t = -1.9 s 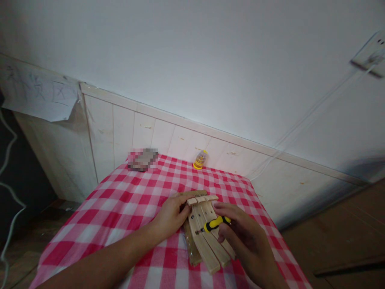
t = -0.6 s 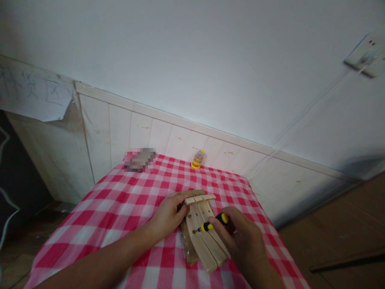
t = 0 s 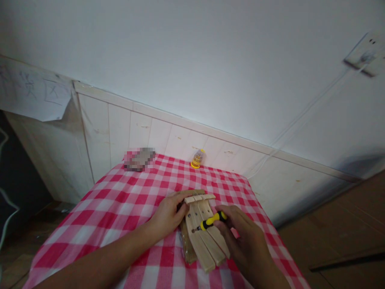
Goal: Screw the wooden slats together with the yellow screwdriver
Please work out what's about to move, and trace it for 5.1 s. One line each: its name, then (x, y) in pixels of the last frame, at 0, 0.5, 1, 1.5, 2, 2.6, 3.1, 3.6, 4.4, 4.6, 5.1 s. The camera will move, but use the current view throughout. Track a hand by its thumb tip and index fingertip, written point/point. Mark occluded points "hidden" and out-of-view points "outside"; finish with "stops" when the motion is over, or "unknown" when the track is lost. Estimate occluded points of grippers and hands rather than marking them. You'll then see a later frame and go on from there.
yellow and black screwdriver: (211, 221) (209, 224) (210, 223) (209, 223) (217, 215) (212, 222) (210, 224) (209, 224) (212, 207) (208, 207) (204, 204)
right hand: (219, 218)/(214, 209) (215, 223)/(209, 215) (211, 215)/(221, 224) (217, 222)/(211, 212) (216, 210)/(223, 213) (214, 216)/(215, 214) (213, 221)/(211, 216) (217, 225)/(210, 215) (212, 203)/(215, 204) (210, 202)/(211, 202) (207, 199)/(205, 198)

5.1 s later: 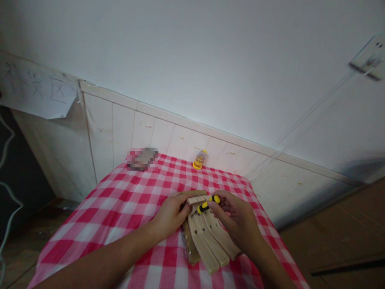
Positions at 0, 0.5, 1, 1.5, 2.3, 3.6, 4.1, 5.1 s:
right hand: (211, 201)/(208, 199) (211, 209)/(202, 202) (203, 190)/(210, 196) (206, 195)/(208, 199) (203, 193)/(213, 203) (206, 197)/(208, 201) (206, 199)/(201, 198) (204, 195)/(212, 203)

